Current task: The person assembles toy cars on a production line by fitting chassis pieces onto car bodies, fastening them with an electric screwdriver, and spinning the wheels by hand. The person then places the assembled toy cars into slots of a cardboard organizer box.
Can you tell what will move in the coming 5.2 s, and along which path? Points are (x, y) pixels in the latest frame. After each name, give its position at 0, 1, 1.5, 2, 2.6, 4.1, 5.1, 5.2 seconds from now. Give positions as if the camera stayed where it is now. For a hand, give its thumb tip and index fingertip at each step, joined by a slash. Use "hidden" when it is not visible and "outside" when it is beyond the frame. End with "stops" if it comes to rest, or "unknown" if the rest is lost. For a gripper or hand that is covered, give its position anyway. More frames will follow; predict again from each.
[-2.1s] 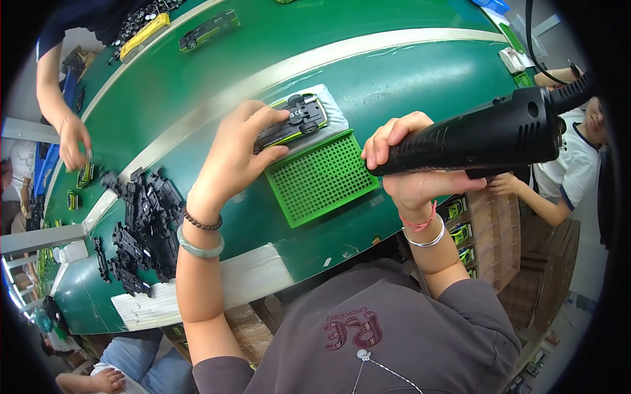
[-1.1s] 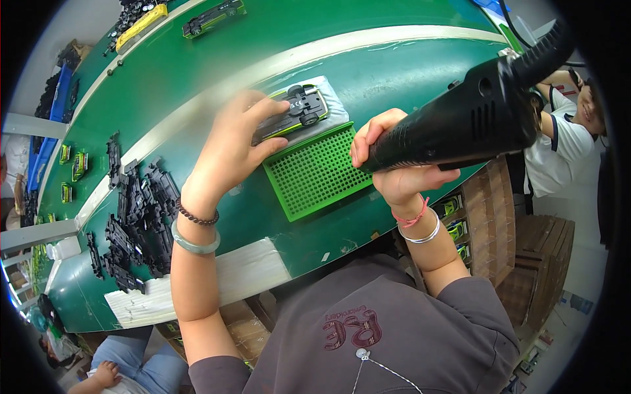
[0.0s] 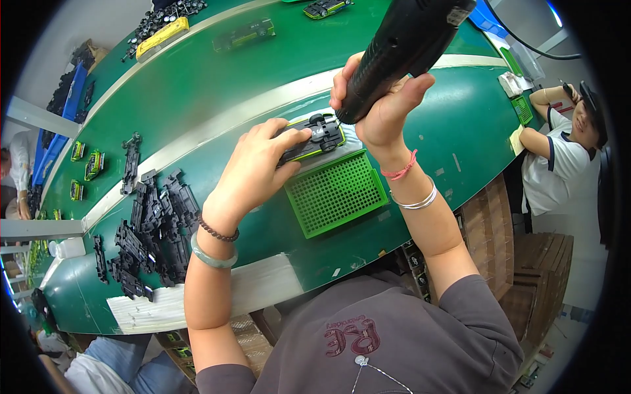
black electric screwdriver: (399, 49) (474, 123) (443, 138) (440, 147) (444, 83) (354, 31) (450, 122) (449, 122)
lime green and black toy car: hidden (307, 138) (309, 136) (310, 137) (295, 140) (292, 142) (290, 47) (312, 42)
right hand: (449, 87)/(345, 76) (501, 170)/(393, 139) (471, 186)/(378, 151) (464, 197)/(367, 162) (517, 148)/(361, 75) (411, 73)/(280, 74) (470, 161)/(412, 126) (470, 161)/(412, 127)

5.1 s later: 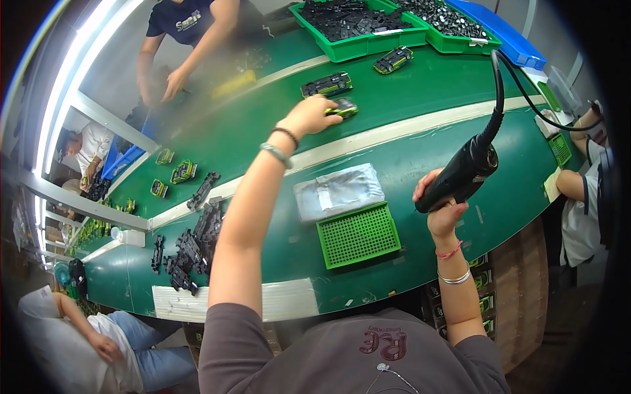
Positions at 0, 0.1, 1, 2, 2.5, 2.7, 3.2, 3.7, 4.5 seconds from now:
black electric screwdriver: (457, 175) (457, 175) (454, 155) (464, 168) (464, 170) stops
lime green and black toy car: (337, 108) (355, 103) outside hidden hidden hidden hidden hidden hidden
black plastic chassis piece: (203, 190) (203, 190) (203, 190) (203, 190) (207, 187) (198, 202) (199, 199) (200, 205) (204, 219)
left hand: (339, 120)/(336, 107) (356, 117)/(355, 100) outside (182, 258)/(176, 254) (203, 200)/(197, 193) (181, 217)/(180, 214) (198, 209)/(197, 198) (243, 204)/(237, 191) (284, 218)/(280, 209)
right hand: (470, 211)/(428, 180) (470, 211)/(428, 182) (480, 161)/(438, 146) (479, 190)/(442, 167) (477, 197)/(439, 171) (475, 198)/(438, 171) (475, 197)/(439, 171) (473, 202)/(437, 175) (480, 199)/(442, 173)

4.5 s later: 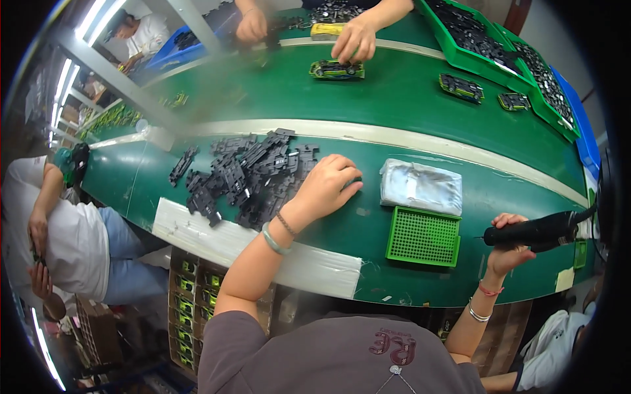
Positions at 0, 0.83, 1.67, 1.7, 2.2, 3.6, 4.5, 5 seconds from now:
lime green toy car body: (336, 70) (336, 70) (336, 70) (336, 70) (336, 70) (336, 70) (388, 66) (424, 79)
black plastic chassis piece: (266, 147) (258, 142) (281, 116) (279, 115) (285, 116) (355, 65) (372, 72) (386, 85)
left hand: (357, 186)/(356, 175) (266, 151)/(252, 138) (275, 101)/(287, 107) (272, 101)/(289, 107) (267, 97)/(293, 105) (336, 82)/(334, 60) (359, 79)/(372, 66) (367, 103)/(380, 81)

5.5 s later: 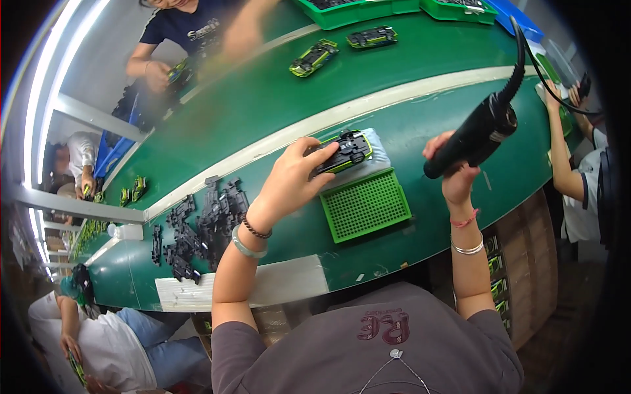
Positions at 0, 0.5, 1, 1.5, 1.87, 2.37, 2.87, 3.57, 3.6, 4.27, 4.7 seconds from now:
left hand: (329, 177)/(336, 145) (334, 183)/(339, 154) (338, 180)/(340, 155) (344, 178)/(356, 155) (346, 175)/(353, 153) (356, 158)/(349, 150) (358, 156)/(347, 149) (358, 173)/(364, 153) (358, 174)/(366, 153) (297, 167)/(303, 144) (344, 178)/(347, 163)

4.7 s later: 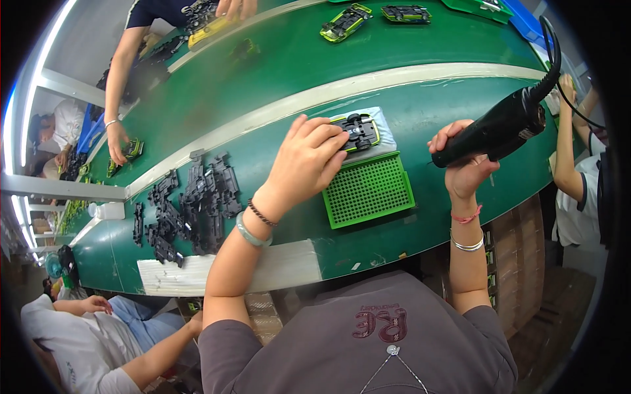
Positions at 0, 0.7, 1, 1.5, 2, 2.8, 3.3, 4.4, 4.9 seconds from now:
black electric screwdriver: (491, 130) (460, 143) (451, 136) (432, 131) (478, 73) (469, 85) (477, 98) (418, 47) (408, 53)
left hand: (342, 155)/(346, 138) (338, 155)/(347, 135) (339, 154)/(346, 135) (339, 154)/(346, 135) (338, 155)/(346, 135) (349, 156)/(349, 142) (355, 154)/(347, 147) (343, 157)/(350, 131) (342, 158)/(349, 133)
right hand: (503, 172)/(450, 131) (485, 204)/(394, 151) (475, 193)/(389, 150) (443, 191)/(369, 152) (519, 124)/(417, 80) (511, 154)/(385, 93) (506, 171)/(385, 101) (450, 84)/(373, 78) (437, 74)/(368, 83)

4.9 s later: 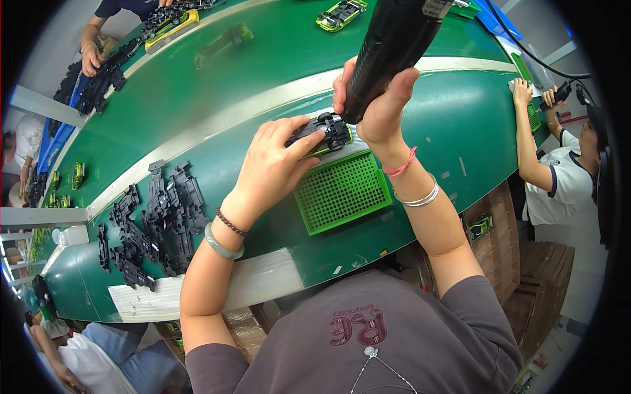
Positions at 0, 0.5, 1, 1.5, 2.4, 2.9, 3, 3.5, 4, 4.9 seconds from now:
black electric screwdriver: (389, 49) (379, 53) (446, 152) (433, 146) (425, 139) (295, 47) (290, 48) (262, 64) (374, 37) (450, 115)
lime green toy car body: (315, 137) (317, 136) (314, 135) (316, 135) (306, 137) (299, 143) (298, 143) (303, 143) (302, 137) (249, 77)
black plastic chassis piece: (315, 135) (317, 134) (314, 133) (316, 134) (305, 136) (297, 144) (296, 144) (302, 142) (301, 135) hidden
left hand: (313, 160)/(320, 134) (314, 158)/(323, 132) (314, 157)/(323, 132) (313, 157)/(322, 133) (293, 164)/(291, 113) (277, 168)/(268, 133) (277, 168)/(266, 134) (276, 172)/(260, 141) (275, 163)/(268, 126) (270, 75)/(262, 61)
right hand: (422, 73)/(343, 81) (422, 71)/(342, 76) (472, 201)/(375, 158) (456, 197)/(365, 157) (461, 194)/(366, 153) (350, 95)/(248, 102) (343, 93)/(250, 106) (291, 90)/(244, 120) (441, 86)/(310, 69) (467, 151)/(412, 124)

